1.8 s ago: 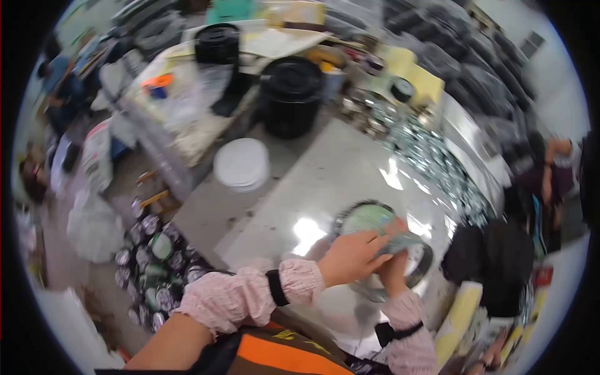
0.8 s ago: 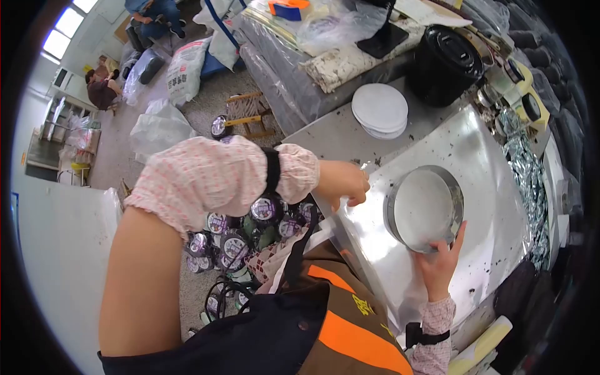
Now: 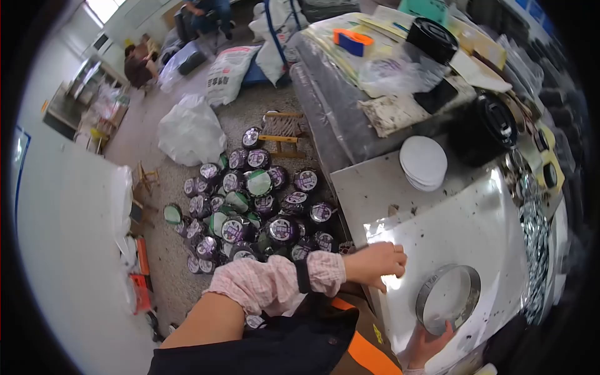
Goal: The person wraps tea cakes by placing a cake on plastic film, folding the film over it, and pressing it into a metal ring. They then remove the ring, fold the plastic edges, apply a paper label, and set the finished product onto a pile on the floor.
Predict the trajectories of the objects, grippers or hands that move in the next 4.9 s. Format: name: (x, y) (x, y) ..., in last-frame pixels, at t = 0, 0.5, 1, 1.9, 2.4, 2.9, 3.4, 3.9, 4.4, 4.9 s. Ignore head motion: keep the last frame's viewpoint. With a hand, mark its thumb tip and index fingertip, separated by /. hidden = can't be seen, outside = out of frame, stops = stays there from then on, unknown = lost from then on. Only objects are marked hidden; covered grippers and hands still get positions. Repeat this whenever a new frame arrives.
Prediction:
metal ring: (448, 299) (449, 295) (468, 284) (477, 279) stops
wrapped cake with green label: hidden hidden hidden (237, 201) (237, 201) (237, 201) (238, 200) (240, 203) (277, 182) (337, 276)
clear plastic film sheet: (448, 272) (449, 267) (447, 264) (469, 268) (476, 279) (476, 275) (473, 281) (472, 289) (464, 276) (464, 276)
left hand: (384, 288)/(394, 278) (388, 270)/(388, 264) (410, 277)/(413, 271) (269, 270)/(268, 269) (233, 217)/(233, 216) (237, 207)/(238, 203) (237, 196)/(241, 194) (243, 199)/(244, 198) (261, 178)/(260, 173) (328, 261)/(335, 246)
right hand: (428, 327)/(447, 322) (425, 327)/(441, 327) (444, 312)/(456, 308) (403, 299)/(402, 289) (380, 294)/(380, 285) (355, 280)/(359, 271) (354, 300)/(364, 292) (359, 324)/(371, 317) (322, 274)/(344, 251) (332, 285)/(367, 258)

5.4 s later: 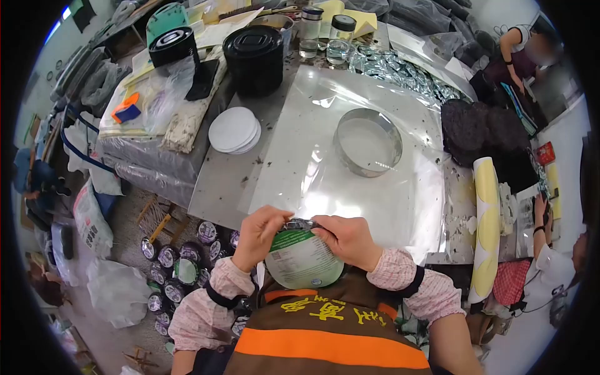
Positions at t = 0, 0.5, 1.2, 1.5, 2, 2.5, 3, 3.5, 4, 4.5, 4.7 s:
wrapped cake with green label: (304, 255) (206, 288) hidden hidden hidden hidden hidden hidden hidden hidden hidden
white paper disc: (232, 128) (232, 128) (232, 128) (233, 124) (361, 116) (378, 125) hidden hidden hidden hidden hidden
dark round tea cake: (464, 127) (464, 127) (464, 127) (464, 127) (465, 124) (475, 124) (372, 135) (375, 137) (375, 137) hidden hidden
round black plastic tray: (252, 43) (252, 43) (252, 43) (252, 43) (252, 43) (252, 43) (252, 43) (254, 41) (374, 110) (368, 140) (368, 137)
pair of dark round tea cakes: hidden hidden hidden hidden hidden hidden (469, 118) (464, 125) (473, 125) (452, 104) (424, 115)
left hand: (288, 226)/(290, 218) (222, 262)/(213, 256) (265, 143)/(263, 130) (242, 137)/(240, 135) (362, 133)/(364, 129) (378, 138)/(379, 131) (301, 114)/(302, 110) (269, 50)/(263, 52) (367, 142)/(374, 138) (383, 163)/(389, 140) (386, 152)/(389, 137)
right hand: (313, 235)/(315, 221) (424, 166)/(422, 158) (413, 185)/(422, 161) (452, 170)/(461, 158) (467, 136)/(484, 134) (481, 140)/(480, 137) (397, 137)/(406, 125) (473, 141)/(488, 142) (488, 140)/(487, 141) (450, 119)/(443, 114) (430, 122)/(423, 123)

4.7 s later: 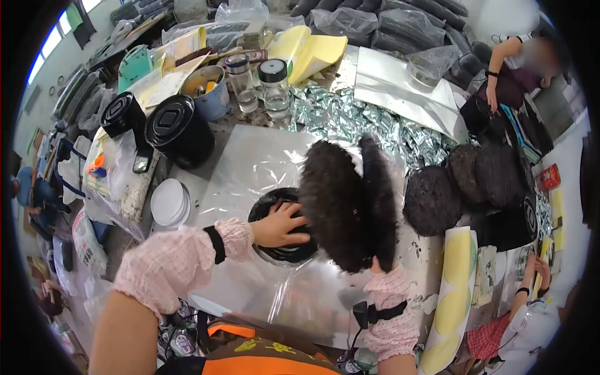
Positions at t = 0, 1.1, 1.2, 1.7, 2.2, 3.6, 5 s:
clear plastic film sheet: (291, 228) (291, 228) (291, 228) (291, 228) (300, 220) (297, 227) (297, 234)
pair of dark round tea cakes: (349, 204) (285, 221) (285, 221) (284, 227) (278, 228) (279, 222) (267, 210)
left hand: (302, 243)/(314, 221) (284, 250)/(309, 212) (283, 250)/(309, 213) (203, 240)/(208, 216) (276, 257)/(275, 233) (279, 217)/(279, 195) (296, 242)/(298, 209)
right hand: (368, 204)/(361, 204) (274, 253)/(277, 222) (275, 252)/(279, 219) (270, 246)/(275, 206) (295, 230)/(299, 214) (272, 219)/(273, 203) (390, 127)/(388, 134)

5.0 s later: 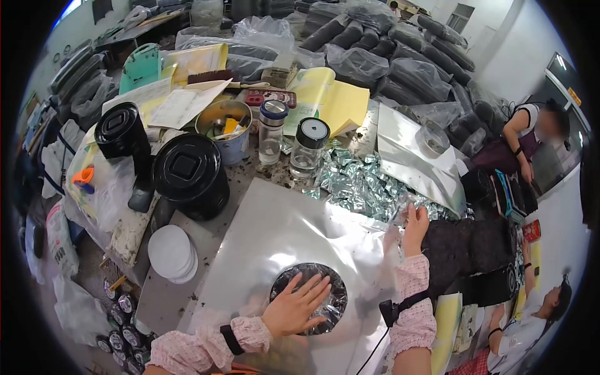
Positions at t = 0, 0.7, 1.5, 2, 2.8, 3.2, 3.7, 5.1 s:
metal ring: (308, 299) (308, 299) (308, 299) (308, 299) (308, 299) (308, 299) (308, 299) (318, 320)
clear plastic film sheet: (308, 298) (309, 298) (309, 296) (315, 301) (325, 310) (311, 303) (313, 307) (207, 325)
pair of dark round tea cakes: (308, 298) (318, 309) (297, 313) (315, 318) (341, 323) (318, 312) (315, 311) (207, 326)
round green and white label: hidden hidden hidden hidden outside (356, 326) (317, 313) (206, 326)
yellow label backing sheet: (447, 333) (447, 333) (447, 333) (447, 333) (421, 356) stops
right hand: (411, 206)/(408, 212) (319, 291)/(324, 290) (321, 305)/(324, 294) unknown

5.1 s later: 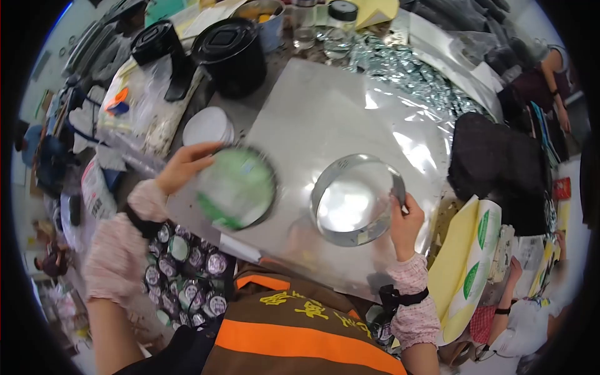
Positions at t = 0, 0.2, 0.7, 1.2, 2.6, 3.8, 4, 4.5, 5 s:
metal ring: (358, 200) (354, 191) (305, 231) (355, 169) (274, 255) (348, 171) (348, 171) hidden hidden
clear plastic film sheet: (236, 187) (173, 288) hidden hidden hidden hidden hidden hidden hidden
pair of dark round tea cakes: (236, 187) (173, 288) hidden hidden hidden hidden hidden hidden hidden
round green and white label: (234, 187) (173, 288) hidden hidden hidden hidden hidden hidden hidden
white paper disc: (206, 128) (206, 128) (206, 128) (206, 128) (206, 128) (208, 131) (261, 135) hidden hidden
dark round tea cake: hidden hidden hidden (482, 150) (482, 150) (486, 152) (493, 148) (351, 165) (351, 167)
left hand: (216, 167)/(223, 154) (200, 227)/(201, 222) (236, 231)/(241, 225) (242, 208)/(241, 173) (258, 213)/(260, 210) (209, 146)/(206, 148) (263, 154)/(265, 153) (259, 142)/(260, 135) (227, 57)/(225, 57)
right hand: (393, 199)/(395, 190) (378, 212)/(386, 199) (331, 264)/(343, 255) (344, 210)/(366, 196) (311, 288)/(311, 268) (500, 164)/(509, 164) (511, 167)/(516, 166) (392, 166)/(401, 157) (492, 174)/(496, 179)

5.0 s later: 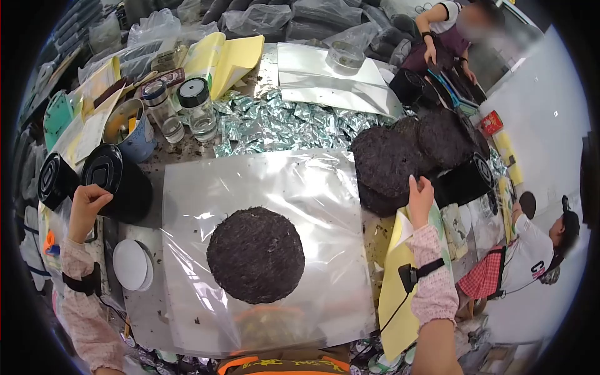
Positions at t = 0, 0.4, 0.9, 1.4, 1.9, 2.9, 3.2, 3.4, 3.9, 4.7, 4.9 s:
round black plastic tray: (101, 172) (105, 173) (248, 253) (250, 271) hidden hidden hidden hidden hidden hidden hidden
pair of dark round tea cakes: (386, 162) (402, 158) (343, 169) (278, 243) (252, 267) (254, 267) (255, 267) (253, 275) (254, 271) (258, 261) (254, 262)
left hand: (108, 198)/(107, 199) (123, 221)/(122, 218) (274, 283)/(283, 247) (232, 243)/(241, 224) (229, 262)/(225, 238) (223, 351)/(227, 342) (232, 322)/(219, 292) (266, 307)/(244, 272) (251, 279)/(245, 269) (256, 267)/(239, 237) (254, 267)/(246, 242)
right hand: (407, 179)/(414, 180) (424, 169)/(430, 167) (376, 184)/(371, 173) (318, 231)/(319, 214) (241, 290)/(232, 245) unknown

